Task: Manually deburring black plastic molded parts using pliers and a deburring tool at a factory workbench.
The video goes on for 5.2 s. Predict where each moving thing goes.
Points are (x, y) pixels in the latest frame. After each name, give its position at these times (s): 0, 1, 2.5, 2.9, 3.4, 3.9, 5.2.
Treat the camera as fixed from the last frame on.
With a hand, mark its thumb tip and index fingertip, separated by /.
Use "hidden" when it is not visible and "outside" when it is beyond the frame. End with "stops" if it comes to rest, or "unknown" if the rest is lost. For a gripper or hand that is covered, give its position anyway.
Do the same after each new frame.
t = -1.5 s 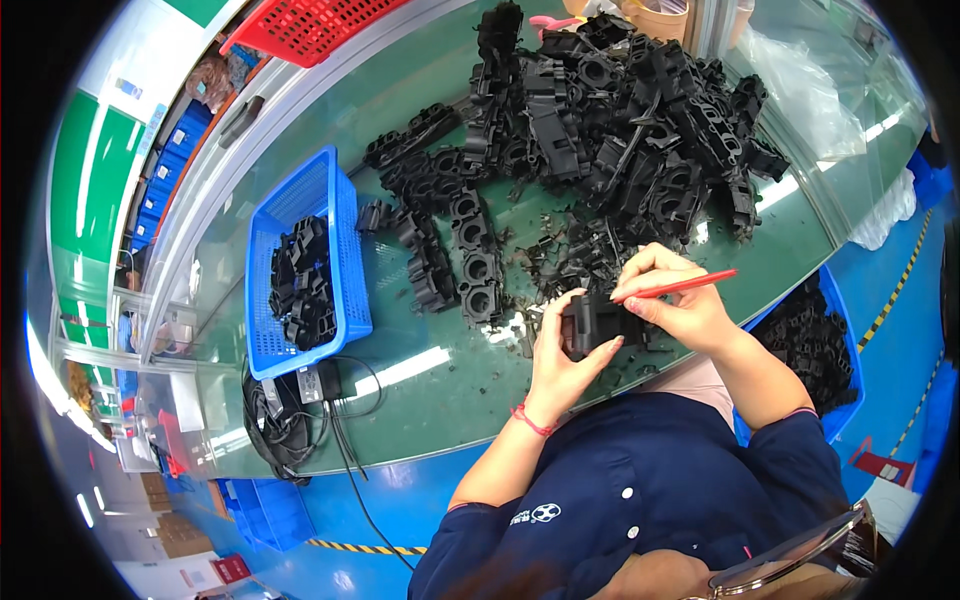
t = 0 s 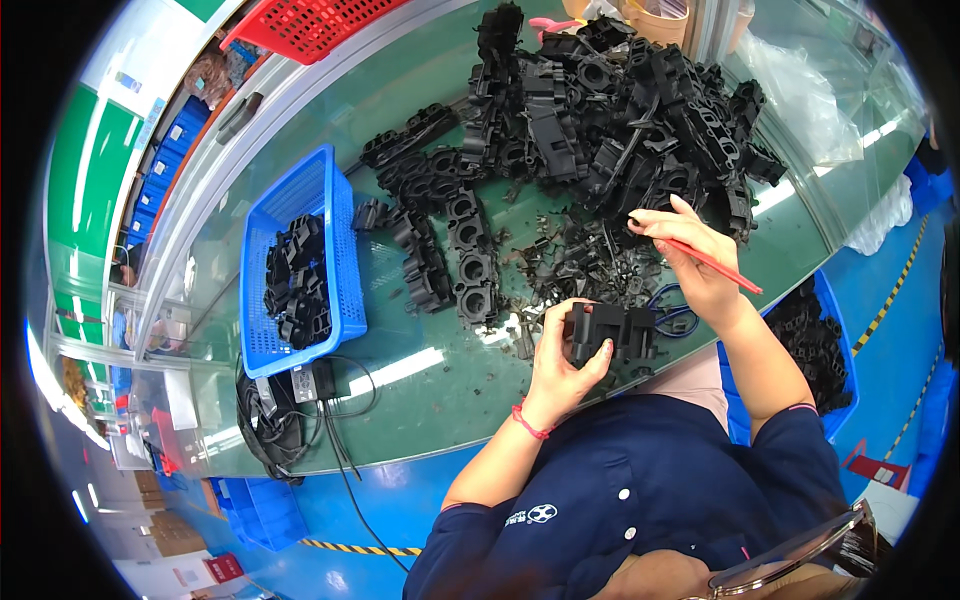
black plastic molded part: (612, 330) (633, 329) (614, 334) (597, 353) (593, 337) (596, 350) (604, 348)
red deburring knife: (705, 261) (680, 261) (666, 286) (689, 277) (718, 264) stops
left hand: (609, 344)/(584, 301) (610, 355)/(595, 284) (620, 376)/(581, 278) (605, 386)/(585, 308) (604, 366)/(570, 283) (601, 373)/(587, 294) (609, 371)/(597, 314)
right hand: (658, 241)/(650, 232) (629, 281)/(613, 280) (640, 307)/(619, 306) (668, 291)/(653, 297) (729, 294)/(738, 270) (692, 312)/(677, 297) (688, 344)/(675, 313)

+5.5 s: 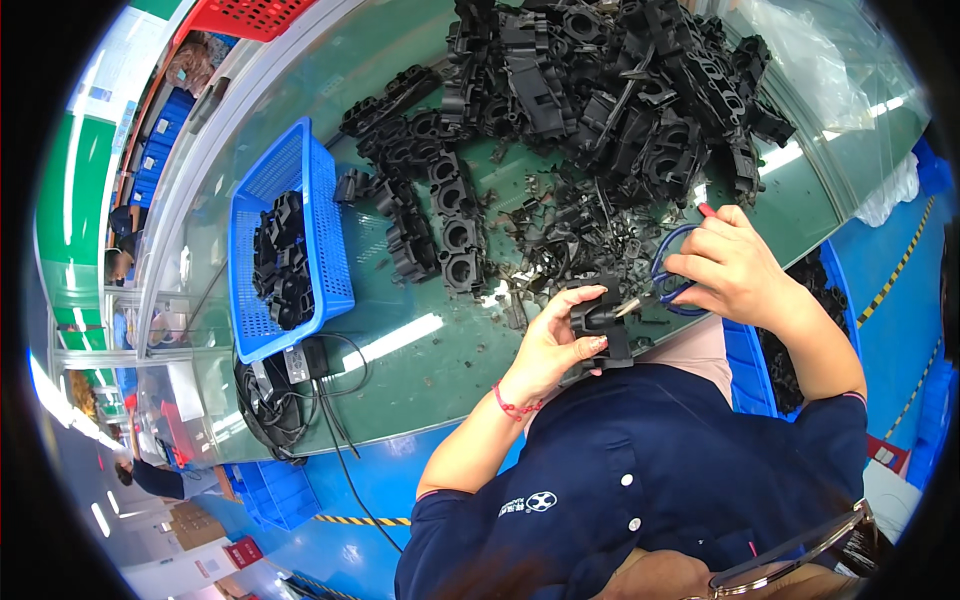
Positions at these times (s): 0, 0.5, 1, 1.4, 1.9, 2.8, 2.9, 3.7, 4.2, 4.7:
black plastic molded part: (602, 321) (607, 328) (610, 344) (610, 346) (606, 339) (600, 338) (597, 328) (596, 295) (590, 268) (568, 232)
blue-handled scissors: (662, 283) (650, 275) (648, 285) (650, 287) (650, 281) (648, 290) (652, 290) (688, 260) stops
left hand: (605, 342)/(597, 288) (610, 347)/(609, 296) (612, 363)/(627, 307) (613, 365)/(628, 310) (610, 360)/(624, 304) (603, 363)/(618, 303) (599, 354)/(611, 293) (598, 310)/(586, 267) (597, 298)/(584, 266) (571, 264)/(571, 237)
right hand: (685, 301)/(677, 265) (685, 277)/(674, 261) (681, 285)/(666, 277) (681, 287)/(675, 279) (679, 278)/(666, 271) (674, 286)/(667, 273) (680, 291)/(671, 267) (666, 275)/(668, 263) (627, 275)/(630, 267) (604, 242)/(607, 233)

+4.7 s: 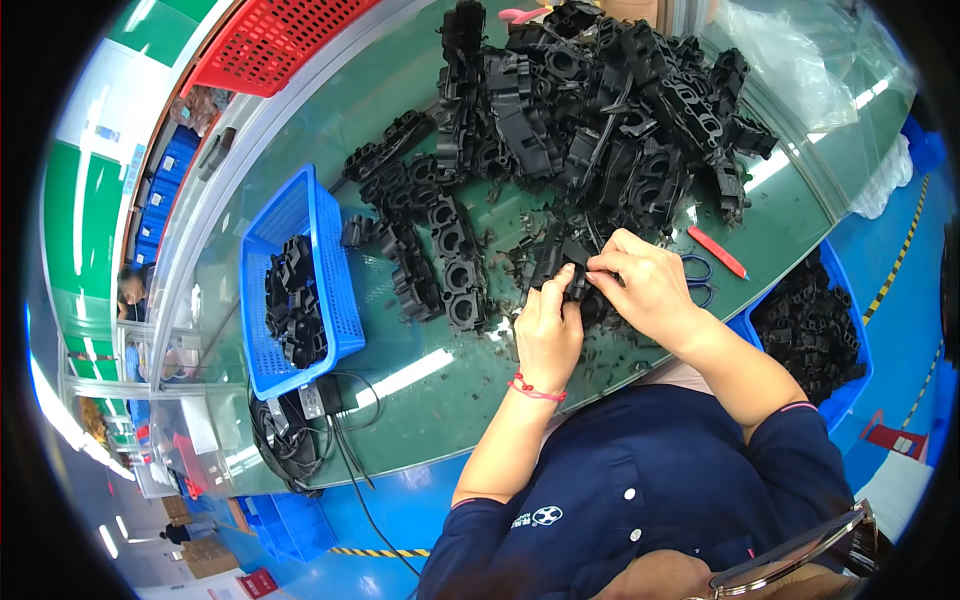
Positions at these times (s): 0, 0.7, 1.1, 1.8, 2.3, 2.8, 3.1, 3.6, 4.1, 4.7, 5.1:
black plastic molded part: (561, 267) (551, 259) (548, 263) (582, 288) (578, 282) (584, 299) (579, 310) (578, 292) (599, 326) (597, 333) (591, 334)
left hand: (567, 297)/(565, 272) (563, 290)/(559, 260) (564, 289)/(556, 260) (588, 306)/(567, 268) (590, 304)/(571, 274) (586, 314)/(571, 276) (573, 327)/(570, 279) (607, 348)/(556, 281) (578, 344)/(569, 292) (607, 366)/(607, 336) (605, 366)/(599, 339)
right hand: (596, 275)/(597, 266) (583, 267)/(584, 259) (580, 275)/(579, 270) (609, 279)/(617, 283) (603, 278)/(610, 272) (609, 272)/(620, 265) (621, 294)/(627, 292) (601, 323)/(598, 275) (618, 315)/(578, 278) (603, 317)/(570, 294) (597, 315)/(568, 270)

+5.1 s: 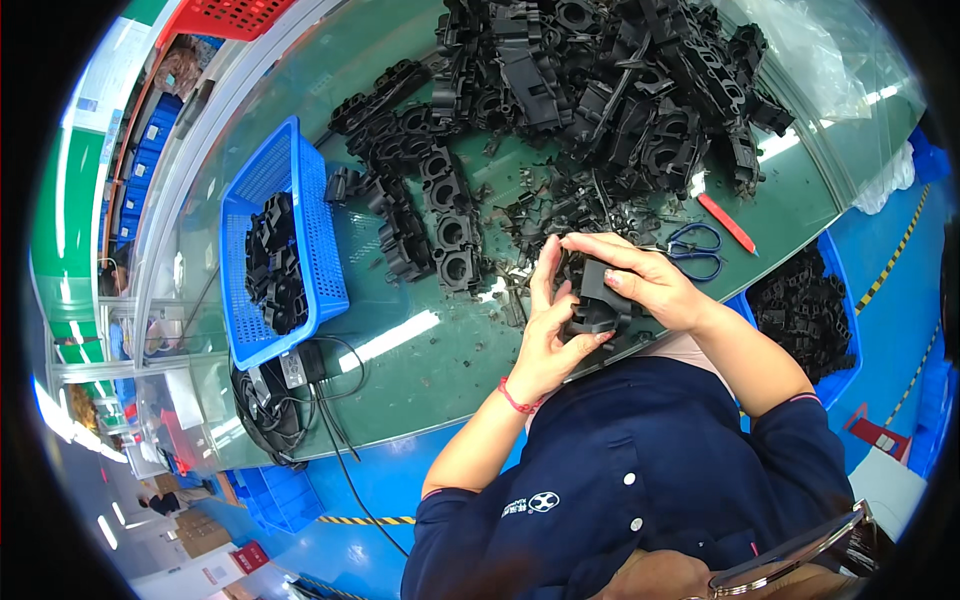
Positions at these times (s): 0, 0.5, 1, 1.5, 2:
black plastic molded part: (597, 300) (591, 320) (590, 328) stops
left hand: (609, 336)/(603, 305) (603, 343)/(599, 321) (604, 351)/(597, 329) stops
right hand: (606, 280)/(575, 229) (597, 296)/(571, 254) (618, 329)/(615, 320) (625, 329)/(622, 326) (621, 329)/(623, 325)

